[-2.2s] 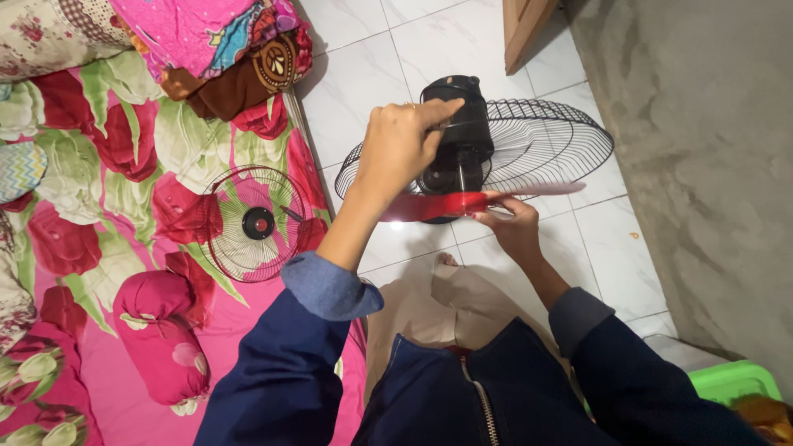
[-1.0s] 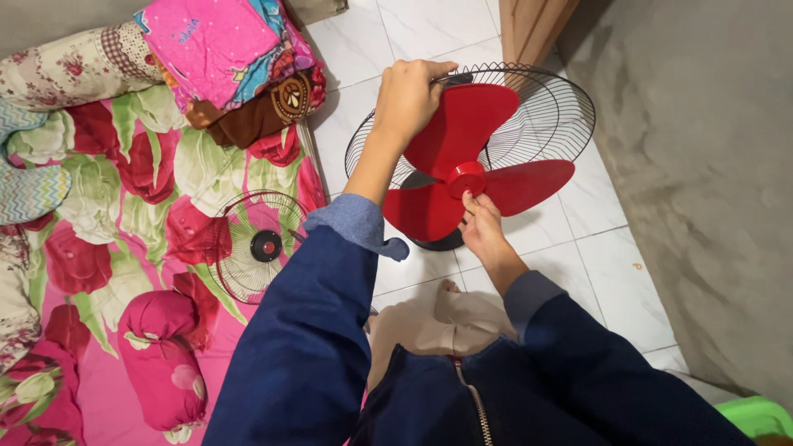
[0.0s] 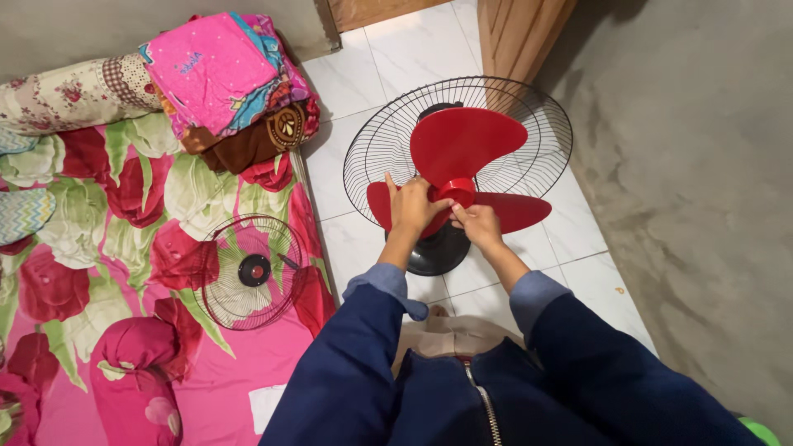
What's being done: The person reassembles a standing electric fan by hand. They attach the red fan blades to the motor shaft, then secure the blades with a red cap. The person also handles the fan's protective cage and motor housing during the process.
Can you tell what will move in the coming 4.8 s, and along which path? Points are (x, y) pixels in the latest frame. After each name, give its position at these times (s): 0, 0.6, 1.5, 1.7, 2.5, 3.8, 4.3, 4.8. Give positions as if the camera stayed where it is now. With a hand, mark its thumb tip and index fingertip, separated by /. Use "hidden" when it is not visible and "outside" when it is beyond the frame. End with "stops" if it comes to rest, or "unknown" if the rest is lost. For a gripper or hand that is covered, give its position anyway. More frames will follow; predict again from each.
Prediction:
left hand: (453, 203)/(436, 184) (457, 203)/(440, 183) (449, 208)/(442, 176) (450, 207)/(441, 175) (454, 211)/(443, 173) (440, 117)/(425, 112) (433, 85)/(438, 76) (424, 89)/(435, 82)
right hand: (454, 202)/(453, 213) (467, 195)/(483, 164) (469, 201)/(468, 175) (466, 199)/(461, 172) (470, 206)/(464, 190) (458, 194)/(472, 177) (457, 200)/(449, 173) (459, 193)/(443, 174)

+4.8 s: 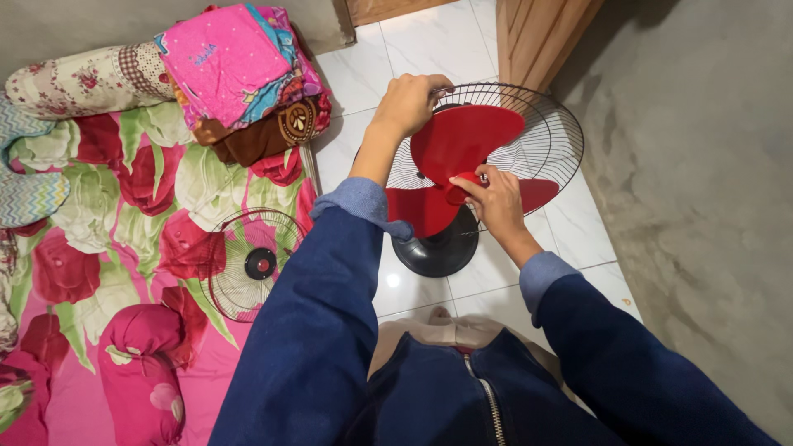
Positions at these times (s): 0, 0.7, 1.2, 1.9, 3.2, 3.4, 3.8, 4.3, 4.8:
right hand: (467, 199)/(453, 178) (465, 200)/(461, 178) (470, 198)/(484, 192) (463, 193)/(465, 166) (455, 199)/(477, 199) (456, 196)/(474, 195) (470, 202)/(487, 188) (480, 200)/(455, 181) (479, 199)/(452, 178)

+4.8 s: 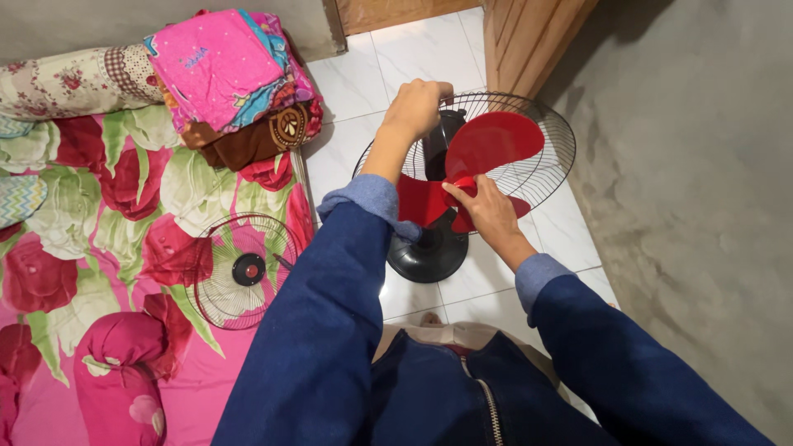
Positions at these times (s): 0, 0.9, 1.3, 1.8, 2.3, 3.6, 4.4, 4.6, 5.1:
left hand: (430, 109)/(448, 100) (436, 113)/(450, 103) (432, 114)/(450, 103) (435, 116)/(451, 106) (432, 115)/(447, 108) (433, 124)/(453, 106) (430, 133)/(451, 122) (430, 130)/(450, 120) (472, 121)/(450, 118)
right hand: (473, 205)/(447, 184) (458, 209)/(472, 177) (460, 201)/(475, 195) (461, 204)/(482, 179) (458, 202)/(476, 178) (464, 222)/(459, 186) (456, 218)/(458, 185) (450, 216)/(466, 182) (447, 205)/(483, 188)

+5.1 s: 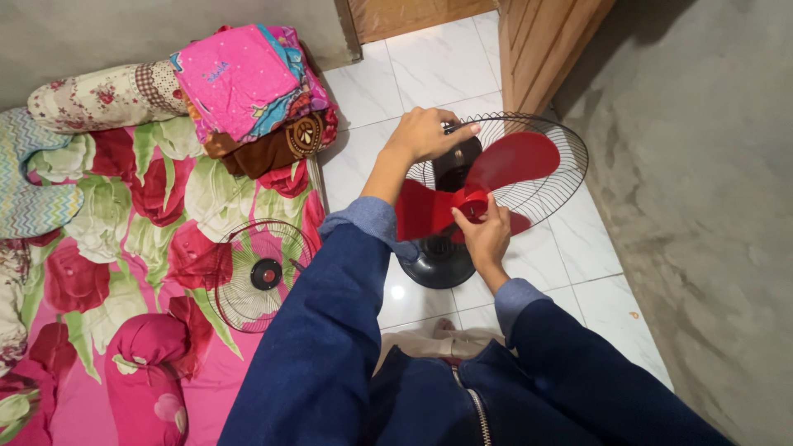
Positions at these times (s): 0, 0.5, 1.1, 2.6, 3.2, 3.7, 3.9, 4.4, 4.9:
left hand: (476, 130)/(455, 126) (453, 117)/(445, 113) (403, 127)/(409, 118) stops
right hand: (454, 212)/(490, 194) (462, 195)/(477, 204) (470, 211)/(473, 185) (478, 197)/(485, 196) (467, 217)/(460, 190) (464, 203)/(469, 184) (466, 202)/(480, 187) (473, 197)/(481, 203) (460, 209)/(474, 189)

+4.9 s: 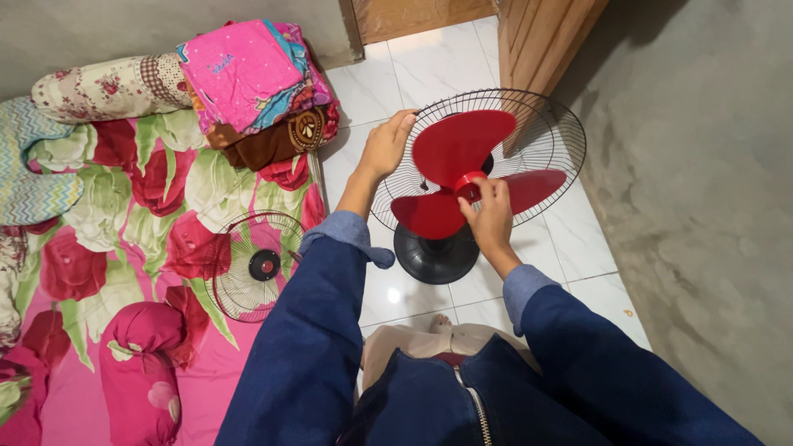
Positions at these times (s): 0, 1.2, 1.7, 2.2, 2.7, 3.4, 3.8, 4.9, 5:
red fan blades: (471, 187) (473, 187) (473, 190) (472, 188) (470, 188) (473, 186) (473, 184) (530, 175) (530, 175)
black standing fan with rear cage: (466, 156) (460, 157) (462, 159) (462, 157) (462, 155) (463, 155) (523, 199) stops
left hand: (410, 117)/(415, 112) (410, 118)/(416, 114) (412, 119)/(417, 114) (411, 119)/(416, 114) (409, 117)/(413, 113) (410, 117)/(414, 113) (409, 115)/(409, 103) (362, 248)/(366, 268) (349, 260)/(352, 259)
right hand: (461, 200)/(475, 181) (463, 192)/(485, 186) (472, 204)/(476, 208) (466, 207)/(470, 180) (453, 227)/(464, 222) (453, 223)/(456, 184) (455, 224)/(466, 180) (395, 260)/(411, 264) (385, 257)/(385, 253)

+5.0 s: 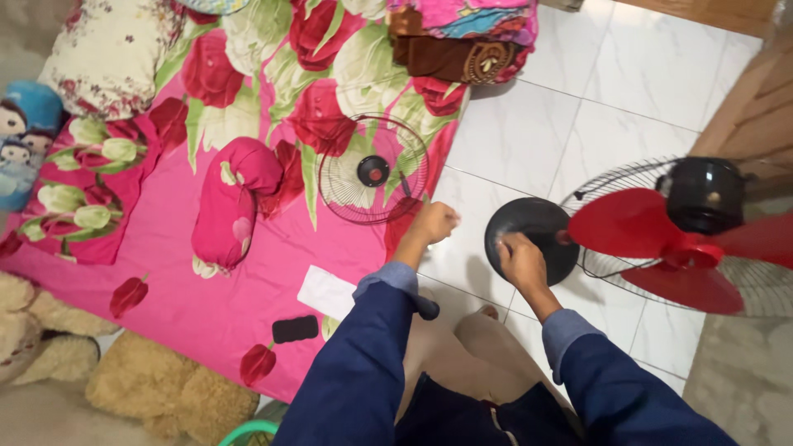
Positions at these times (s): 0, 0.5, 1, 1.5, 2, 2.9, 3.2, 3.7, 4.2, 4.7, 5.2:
small red blade cap: (374, 175) (374, 175) (374, 175) (374, 175) (374, 175) (383, 158) (377, 152) (373, 141) (384, 114) (391, 105) (432, 107)
small dark pen-like tool: (405, 186) (405, 186) (405, 186) (414, 171) (411, 174) (400, 171) (395, 170) (396, 160) (417, 147) (431, 145) (467, 146)
left hand: (458, 221)/(458, 220) (403, 224)/(403, 213) (388, 236)/(386, 228) (392, 219)/(385, 208) (394, 202)/(387, 188) (389, 182)/(385, 176) (387, 178)/(384, 172) (387, 175)/(391, 175) (394, 151)/(401, 150) (406, 142)/(416, 136) (441, 141)/(448, 129)
right hand: (498, 242)/(499, 237) (455, 219)/(452, 205) (438, 211)/(437, 200) (423, 192)/(425, 182) (408, 183)/(411, 167) (394, 183)/(396, 168) (390, 178)/(390, 163) (389, 170)/(390, 157) (402, 156)/(408, 139) (414, 148)/(419, 126) (446, 142)/(457, 122)

